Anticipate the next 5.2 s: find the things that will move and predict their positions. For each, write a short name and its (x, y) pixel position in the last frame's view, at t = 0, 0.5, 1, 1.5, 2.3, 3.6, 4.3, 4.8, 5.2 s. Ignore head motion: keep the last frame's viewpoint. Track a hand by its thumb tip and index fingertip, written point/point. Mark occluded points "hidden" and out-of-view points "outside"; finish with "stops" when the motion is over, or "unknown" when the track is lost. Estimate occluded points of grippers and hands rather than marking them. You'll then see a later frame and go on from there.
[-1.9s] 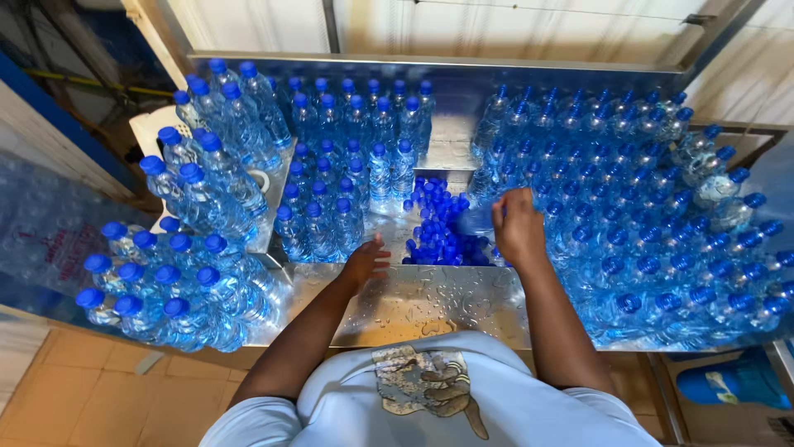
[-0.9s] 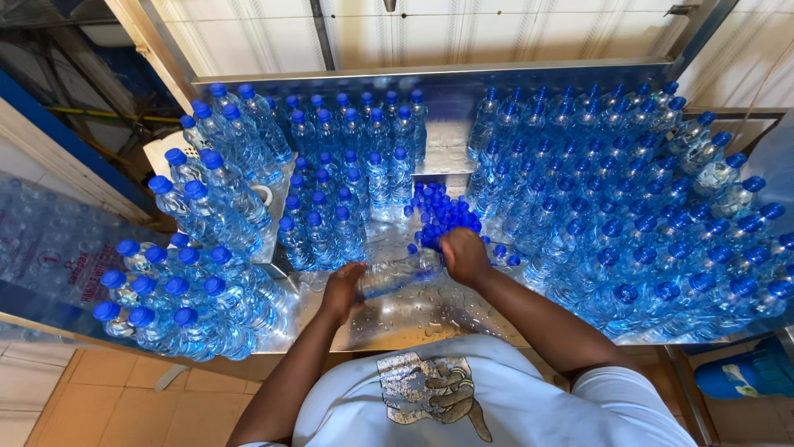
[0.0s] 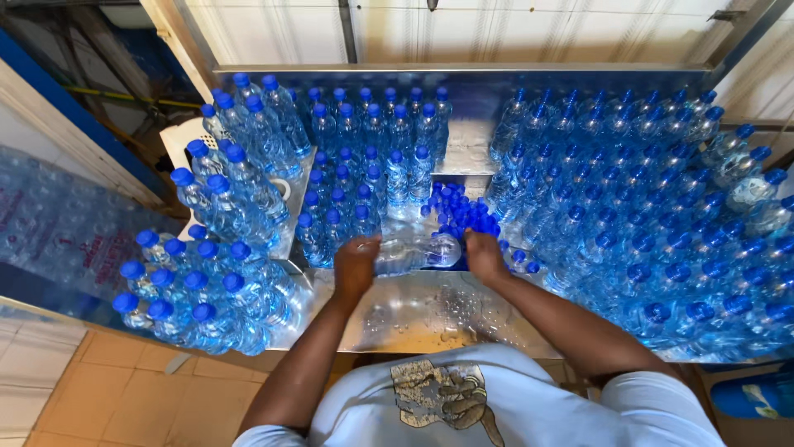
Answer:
clear water bottle: (416, 251) (421, 224) (393, 195) stops
clear water bottle: hidden hidden hidden (495, 181) (508, 193) (424, 234) (444, 242) (419, 198) (417, 195)
left hand: (384, 245)/(385, 250) (413, 294)/(405, 242) (418, 319)/(403, 261) (417, 317)/(403, 261) (421, 317)/(405, 260) (380, 221)/(386, 227) (429, 272)/(432, 246) (442, 259)/(419, 252) (445, 258)/(433, 254)
right hand: (469, 232)/(462, 256) (443, 191)/(447, 185) (370, 199)/(410, 183) (414, 215)/(416, 214) (508, 168)/(520, 162) (474, 207)/(463, 210) (464, 223)/(470, 249) (404, 174)/(413, 166) (409, 201)/(425, 186)

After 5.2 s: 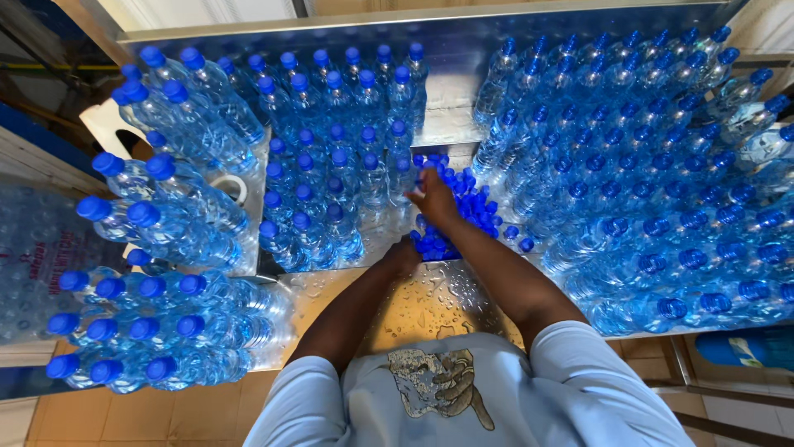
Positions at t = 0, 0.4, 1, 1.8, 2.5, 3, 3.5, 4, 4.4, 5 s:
clear water bottle: hidden (500, 141) (498, 153) (441, 258) (396, 276) (433, 263) (377, 221) (374, 213) stops
left hand: (441, 252)/(427, 246) (447, 252)/(441, 228) (441, 254)/(437, 238) (408, 263)/(402, 243) (365, 262)/(371, 279) (425, 278)/(420, 256) (417, 283)/(405, 249) (419, 268)/(410, 248) (459, 262)/(433, 254) (454, 254)/(447, 246)
right hand: (396, 194)/(414, 174) (427, 198)/(429, 187) (494, 117)/(505, 109) (493, 223)/(476, 232) (430, 285)/(433, 257) (455, 234)/(452, 248) (348, 201)/(366, 185) (422, 248)/(428, 244) (535, 236)/(552, 226) (571, 229)/(586, 232)

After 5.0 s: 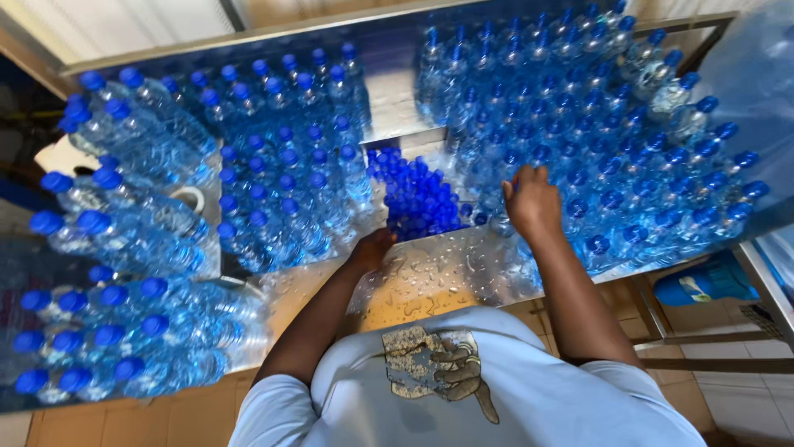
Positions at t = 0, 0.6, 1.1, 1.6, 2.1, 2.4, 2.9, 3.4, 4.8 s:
clear water bottle: (519, 217) (391, 203) (384, 209) (366, 231) (359, 244) (359, 228) (334, 229) (328, 223) (328, 223)
left hand: (406, 230)/(401, 226) (340, 199)/(348, 203) (331, 217)/(345, 228) (317, 216)/(332, 234) (319, 222)/(329, 233) (334, 227)/(321, 222) (303, 281)/(275, 266) (347, 251)/(337, 229) (368, 212)/(390, 220)
right hand: (504, 189)/(518, 190) (442, 161)/(433, 176) (416, 160)/(408, 173) (403, 227)/(415, 202) (396, 259)/(407, 226) (400, 204)/(403, 217) (307, 213)/(335, 206) (364, 251)/(366, 235) (505, 260)/(503, 251)

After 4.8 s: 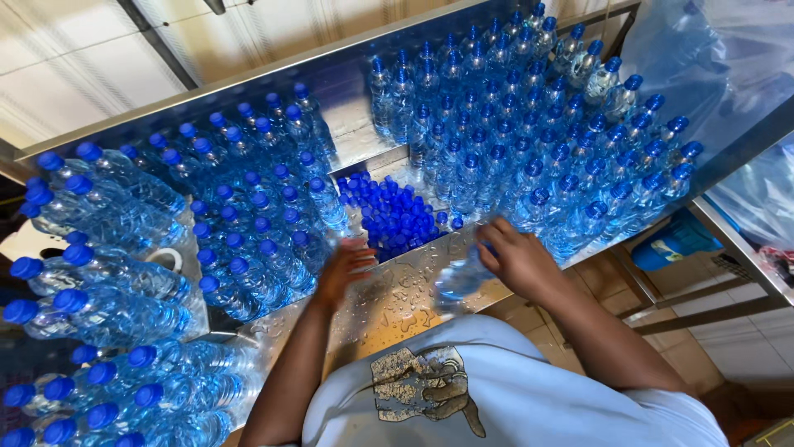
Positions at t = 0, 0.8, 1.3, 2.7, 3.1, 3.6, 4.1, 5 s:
clear water bottle: (464, 274) (363, 251) (364, 265) (326, 221) stops
clear water bottle: hidden hidden hidden hidden hidden (515, 218) (407, 260) (361, 275)
left hand: (345, 235)/(368, 238) (315, 251)/(323, 259) (322, 251)/(333, 263) (368, 287)/(363, 273) (371, 282)/(370, 268) (395, 261)/(394, 252) (349, 239)/(393, 252) (342, 289)/(346, 285)
right hand: (483, 255)/(480, 246) (396, 221)/(417, 221) (404, 259)/(411, 238) (350, 244)/(354, 239) (432, 211)/(444, 203) (515, 201)/(525, 196) (439, 221)/(429, 211) (404, 258)/(397, 229)

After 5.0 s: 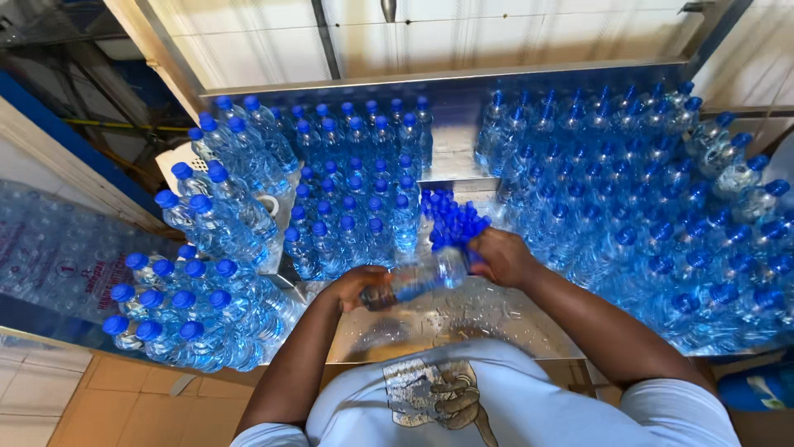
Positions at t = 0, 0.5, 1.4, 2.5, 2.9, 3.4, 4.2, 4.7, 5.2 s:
clear water bottle: (416, 278) (441, 266) (405, 256) (404, 246) stops
clear water bottle: hidden hidden hidden hidden hidden hidden hidden (644, 319) (440, 299)
left hand: (394, 284)/(399, 283) (432, 278)/(449, 262) outside outside outside (471, 280)/(497, 259) (382, 313)/(382, 306) (413, 308)/(413, 305) (361, 277)/(399, 291)
right hand: (460, 277)/(462, 250) (463, 259)/(473, 281) (388, 233)/(397, 222) (359, 339)/(362, 297) (445, 328)/(442, 294) (454, 204)/(444, 192) (514, 243)/(517, 239) (654, 287)/(669, 285) (489, 284)/(492, 277)

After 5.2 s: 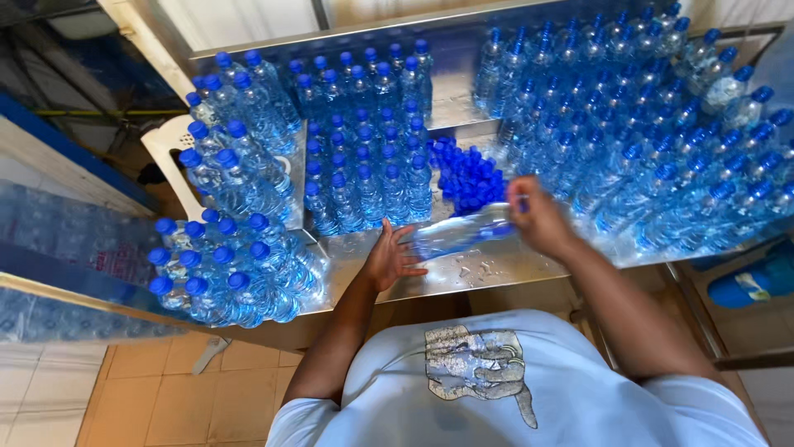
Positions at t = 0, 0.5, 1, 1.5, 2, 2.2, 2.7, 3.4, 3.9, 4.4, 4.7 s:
clear water bottle: (459, 232) (389, 244) (384, 262) (396, 240) (312, 235) (317, 230) stops
clear water bottle: hidden hidden hidden hidden hidden hidden hidden (619, 205) (631, 206) (439, 224) (408, 224)
left hand: (384, 216)/(418, 229) (349, 242)/(358, 253) (356, 249)/(363, 265) (396, 292)/(400, 276) (362, 264)/(346, 239) (363, 263)/(343, 240) (414, 232)/(409, 223) (416, 224)/(420, 212) (421, 200)/(424, 197) (386, 208)/(410, 219) (370, 225)/(373, 224)
right hand: (508, 208)/(510, 202) (424, 221)/(428, 207) (416, 252)/(422, 232) (400, 204)/(415, 222) (274, 222)/(281, 203) (332, 248)/(330, 220) (441, 211)/(433, 213) (601, 172)/(620, 174) (623, 186)/(635, 182) (478, 203)/(473, 196) (460, 185)/(448, 179)

